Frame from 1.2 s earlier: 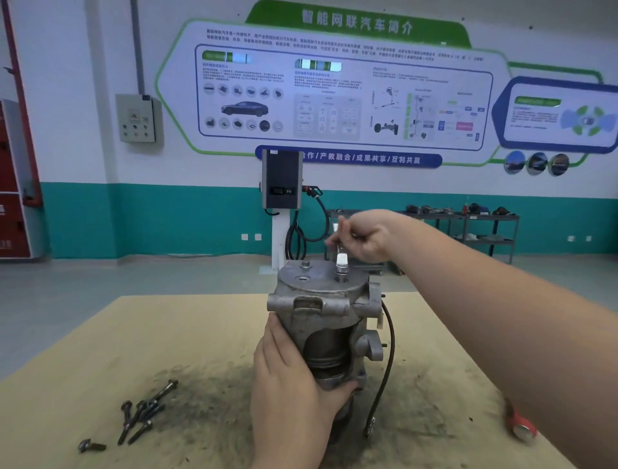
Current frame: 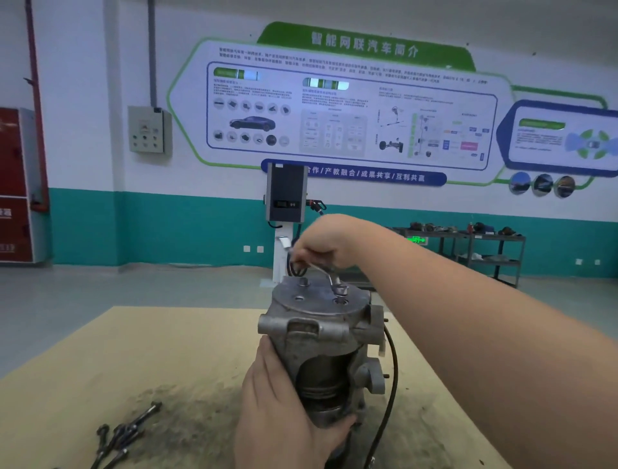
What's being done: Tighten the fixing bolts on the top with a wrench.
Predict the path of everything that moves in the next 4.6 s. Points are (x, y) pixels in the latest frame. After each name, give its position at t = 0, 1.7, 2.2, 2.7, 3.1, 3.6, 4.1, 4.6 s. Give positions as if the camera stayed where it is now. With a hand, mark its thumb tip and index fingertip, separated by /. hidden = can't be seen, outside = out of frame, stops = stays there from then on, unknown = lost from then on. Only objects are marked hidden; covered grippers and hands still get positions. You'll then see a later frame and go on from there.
silver offset ring wrench: (313, 266) (389, 277) (252, 277) (359, 272) (399, 321) (309, 268) (416, 287) (266, 266)
left hand: (363, 460)/(276, 358) outside/(281, 374) (356, 397)/(260, 317) outside/(279, 376) outside/(282, 371) (374, 437)/(265, 338) outside/(278, 385) (375, 462)/(276, 356)
right hand: (297, 256)/(299, 255) (389, 276)/(383, 270) (255, 278)/(260, 281) (368, 252)/(359, 251) (359, 324)/(392, 301) (292, 257)/(296, 257) (402, 275)/(410, 268) (278, 264)/(279, 274)

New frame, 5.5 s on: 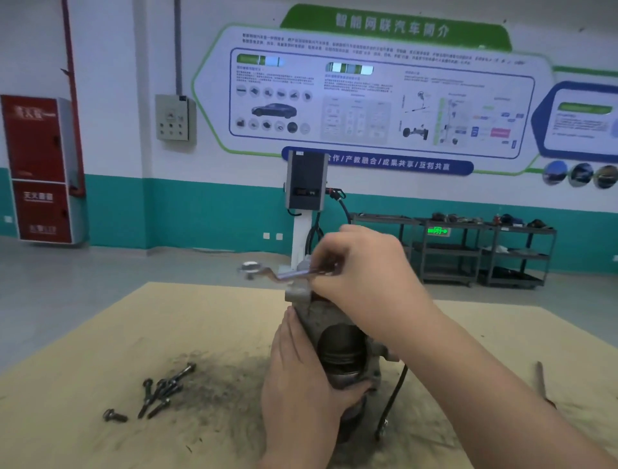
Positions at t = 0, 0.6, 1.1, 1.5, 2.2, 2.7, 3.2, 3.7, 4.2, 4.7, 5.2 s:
silver offset ring wrench: (301, 273) (409, 261) (281, 256) (372, 252) (283, 250) (307, 247) (323, 218) (387, 285) (384, 285) (397, 276) (411, 248)
grey metal compressor with black pulley: (340, 345) (343, 335) (340, 341) (341, 337) (341, 341) (340, 339) (340, 329) (340, 326) (339, 325) (345, 326) (336, 325)
left hand: (383, 389)/(285, 303) (383, 430)/(298, 345) (382, 434)/(298, 338) (382, 428)/(298, 343) (383, 437)/(299, 347) (381, 436)/(299, 344) (387, 357)/(308, 318) (191, 365)/(203, 364) (337, 235)/(338, 232) (346, 245)/(341, 260) (303, 245)/(308, 251)
right hand: (306, 275)/(306, 273) (402, 251)/(395, 251) (293, 258)/(290, 260) (371, 232)/(364, 236) (288, 251)/(292, 254) (298, 251)/(304, 253) (310, 217)/(310, 219) (371, 271)/(361, 268) (374, 271)/(361, 269) (384, 257)/(374, 255) (411, 245)/(412, 223)

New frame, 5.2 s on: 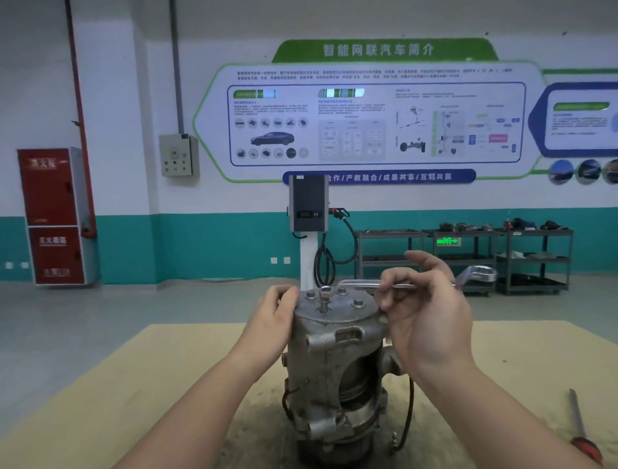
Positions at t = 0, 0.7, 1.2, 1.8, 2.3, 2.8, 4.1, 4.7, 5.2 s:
silver offset ring wrench: (406, 283) (411, 332) (298, 281) (429, 305) (293, 280) (400, 285) (355, 339) (363, 278) (394, 336)
grey metal compressor with black pulley: (336, 369) (324, 380) (320, 381) (329, 382) stops
short hex-head bolt: (324, 299) (324, 299) (336, 308) (349, 307) (349, 307) (352, 306) hidden (351, 306) (344, 316)
left hand: (295, 284)/(302, 289) (362, 427)/(250, 333) outside/(249, 347) (397, 454)/(264, 336) outside/(292, 372) outside/(291, 379) outside/(289, 361) outside/(287, 372) outside/(287, 372)
right hand: (406, 279)/(404, 256) (390, 320)/(392, 316) (291, 279)/(287, 285) (426, 291)/(436, 283) (284, 278)/(287, 286) (400, 281)/(395, 279) (314, 328)/(331, 332) (357, 266)/(349, 273) (354, 340)/(350, 336)

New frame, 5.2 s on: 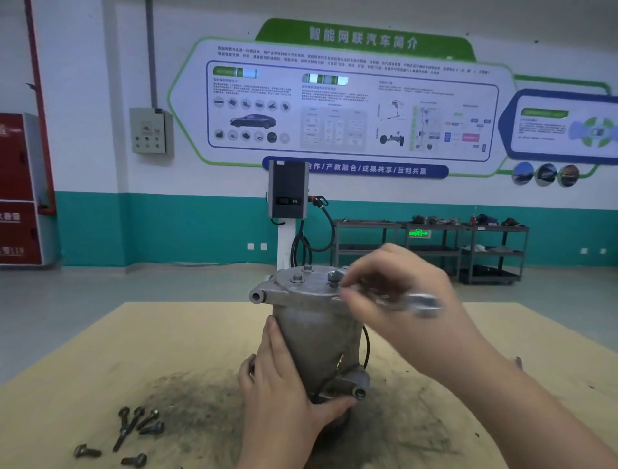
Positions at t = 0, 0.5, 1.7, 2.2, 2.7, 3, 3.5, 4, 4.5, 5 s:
silver offset ring wrench: (379, 295) (326, 256) (323, 254) (392, 298) (307, 256) (360, 258) (261, 287) (340, 256) (350, 300) (315, 258)
left hand: (363, 426)/(273, 339) (362, 408)/(265, 311) (363, 418)/(268, 321) (365, 415)/(262, 318) (364, 423)/(275, 344) (364, 421)/(275, 344) (367, 428)/(267, 314) (343, 361)/(275, 340) (310, 349)/(279, 318) (305, 365)/(275, 314)
right hand: (342, 300)/(340, 294) (313, 245)/(317, 246) (316, 249)/(314, 248) (363, 286)/(366, 280) (287, 249)/(288, 250) (361, 243)/(352, 245) (261, 290)/(270, 290) (333, 236)/(324, 249) (315, 298)/(330, 297) (295, 242)/(300, 241)

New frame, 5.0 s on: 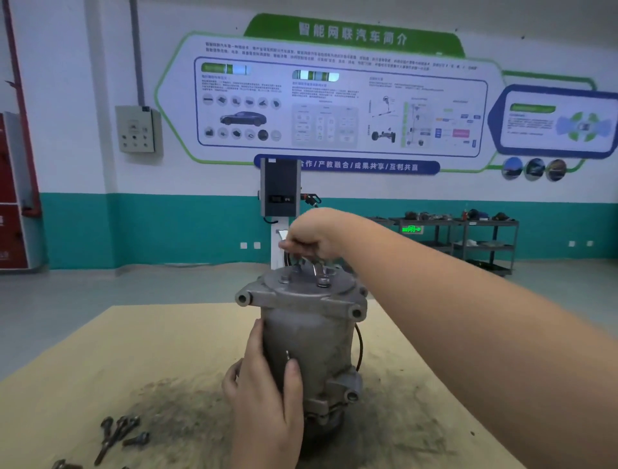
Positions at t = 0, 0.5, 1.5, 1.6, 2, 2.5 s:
silver offset ring wrench: (305, 256) (401, 280) (353, 257) (355, 255) (355, 254) (353, 250)
left hand: (294, 369)/(263, 316) (331, 375)/(266, 321) (352, 408)/(255, 308) (352, 406)/(255, 309) (354, 409)/(259, 310) (356, 401)/(235, 319)
right hand: (284, 241)/(289, 240) (395, 271)/(397, 261) (343, 254)/(344, 256) (363, 271)/(360, 267) (363, 234)/(359, 260) (360, 242)/(358, 245)

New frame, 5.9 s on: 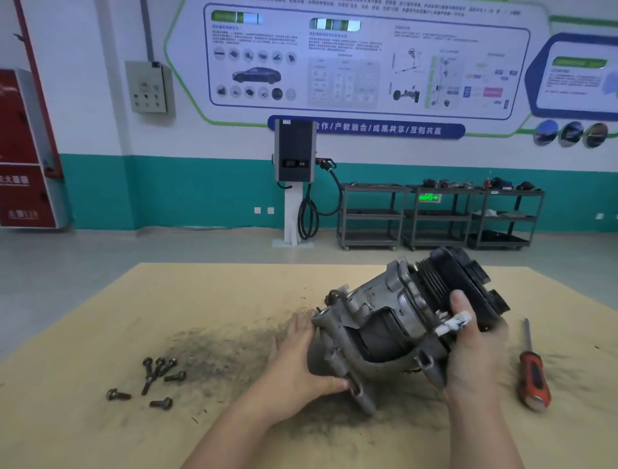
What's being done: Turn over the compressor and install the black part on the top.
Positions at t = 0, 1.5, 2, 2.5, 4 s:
grey metal compressor with black pulley: (401, 319) (338, 322) (339, 319) (339, 319) (338, 303)
left hand: (352, 378)/(315, 298) (350, 388)/(290, 276) (345, 320)/(314, 274) (333, 312)/(301, 275) (325, 264)/(320, 259)
right hand: (442, 289)/(466, 296) (376, 317)/(387, 269) (359, 320)/(372, 280) (347, 331)/(375, 284) (375, 388)/(363, 385)

